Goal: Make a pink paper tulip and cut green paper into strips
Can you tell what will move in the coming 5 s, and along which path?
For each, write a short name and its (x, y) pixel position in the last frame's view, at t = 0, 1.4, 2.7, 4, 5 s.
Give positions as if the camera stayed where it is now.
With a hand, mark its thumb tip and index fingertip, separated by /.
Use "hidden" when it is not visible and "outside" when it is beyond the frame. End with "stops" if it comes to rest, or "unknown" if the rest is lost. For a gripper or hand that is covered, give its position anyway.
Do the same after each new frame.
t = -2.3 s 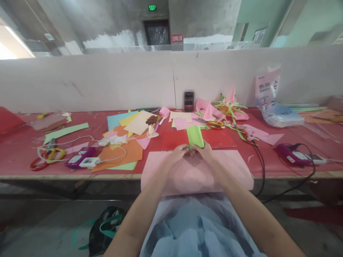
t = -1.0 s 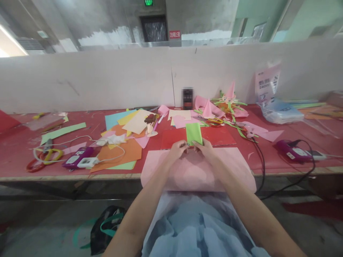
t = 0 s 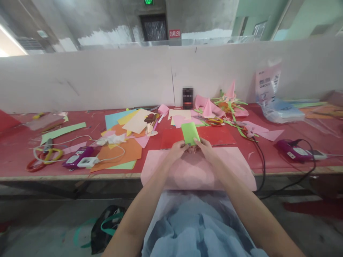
folded green paper: (190, 133) (193, 135) (190, 133) (193, 135) (197, 139)
right hand: (176, 142)/(176, 145) (174, 144)/(178, 149) (178, 139)/(177, 144) (178, 141)/(179, 145) (180, 140)/(178, 138)

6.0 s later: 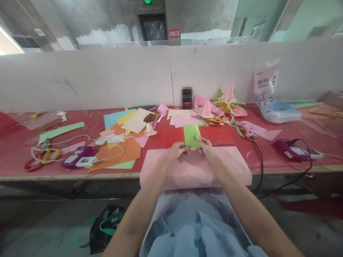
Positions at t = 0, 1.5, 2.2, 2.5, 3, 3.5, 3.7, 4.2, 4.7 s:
folded green paper: (192, 136) (195, 140) (196, 140) (196, 142) (197, 142) (197, 143) (197, 143) (194, 137) (196, 133)
left hand: (172, 149)/(170, 152) (175, 151)/(171, 154) (175, 152)/(171, 155) (176, 153)/(172, 156) (175, 154)/(172, 157) (175, 154)/(172, 158) (176, 154)/(172, 158) (173, 149)/(170, 153) (170, 143)/(171, 151)
right hand: (178, 139)/(179, 145) (177, 140)/(176, 140) (182, 137)/(182, 142) (184, 136)/(185, 143) (183, 136)/(182, 139) (183, 136)/(182, 140) (186, 135)/(187, 143) (177, 140)/(178, 144) (177, 139)/(181, 146)

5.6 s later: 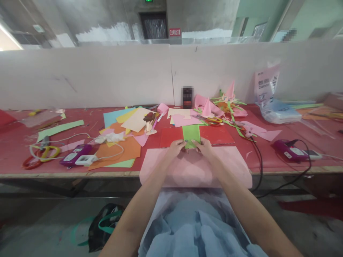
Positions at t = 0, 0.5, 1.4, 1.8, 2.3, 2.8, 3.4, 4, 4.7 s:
folded green paper: (191, 136) (193, 135) (202, 129) (198, 131) (192, 136) (191, 137) (192, 138) (193, 140) (194, 143)
right hand: (174, 142)/(177, 146) (175, 141)/(179, 146) (184, 136)/(187, 141) (180, 138)/(183, 143) (175, 141)/(178, 146) (175, 140)/(177, 146) (177, 138)/(180, 146) (180, 137)/(182, 144) (179, 138)/(178, 141)

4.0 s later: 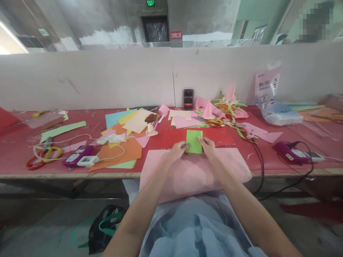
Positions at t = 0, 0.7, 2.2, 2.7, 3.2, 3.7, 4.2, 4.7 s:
right hand: (181, 139)/(183, 146) (180, 140)/(179, 143) (193, 129)/(191, 133) unknown

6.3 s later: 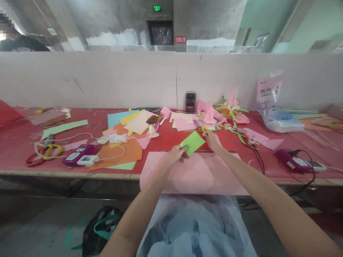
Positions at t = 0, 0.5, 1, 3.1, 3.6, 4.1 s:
scissors with red and yellow handles: (203, 128) (203, 129) (203, 130) hidden (215, 135) (216, 141)
left hand: (170, 147)/(169, 155) (170, 147)/(170, 154) (170, 147)/(169, 155) (170, 147)/(169, 156) (168, 144)/(168, 153) (173, 149)/(173, 149)

